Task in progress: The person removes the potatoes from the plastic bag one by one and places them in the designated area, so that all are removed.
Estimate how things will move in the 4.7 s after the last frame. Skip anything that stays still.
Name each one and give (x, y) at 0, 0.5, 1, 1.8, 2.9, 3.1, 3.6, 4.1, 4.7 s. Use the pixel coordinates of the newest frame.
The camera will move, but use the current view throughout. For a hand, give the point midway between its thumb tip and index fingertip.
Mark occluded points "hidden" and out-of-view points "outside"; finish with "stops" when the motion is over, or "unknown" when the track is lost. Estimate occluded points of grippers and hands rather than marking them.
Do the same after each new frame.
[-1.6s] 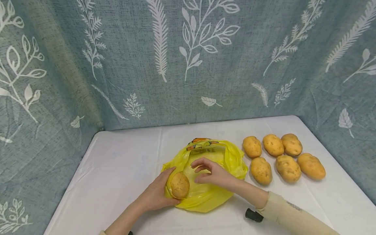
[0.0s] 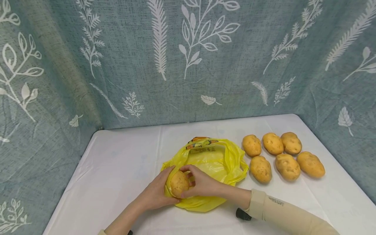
yellow potato: (180, 184) (181, 184) (183, 182) (193, 175) (226, 167) (235, 165) (254, 172) (268, 187) (274, 197)
right hand: (173, 179) (173, 179) (178, 178) (188, 172) (221, 164) (229, 163) (247, 169) (261, 181) (268, 192)

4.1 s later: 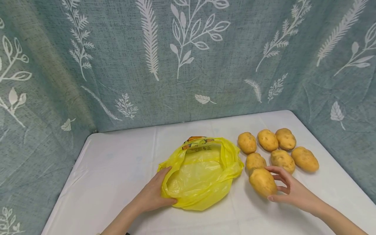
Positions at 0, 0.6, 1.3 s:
yellow potato: (263, 183) (270, 194) (271, 198)
right hand: (256, 178) (263, 188) (264, 194)

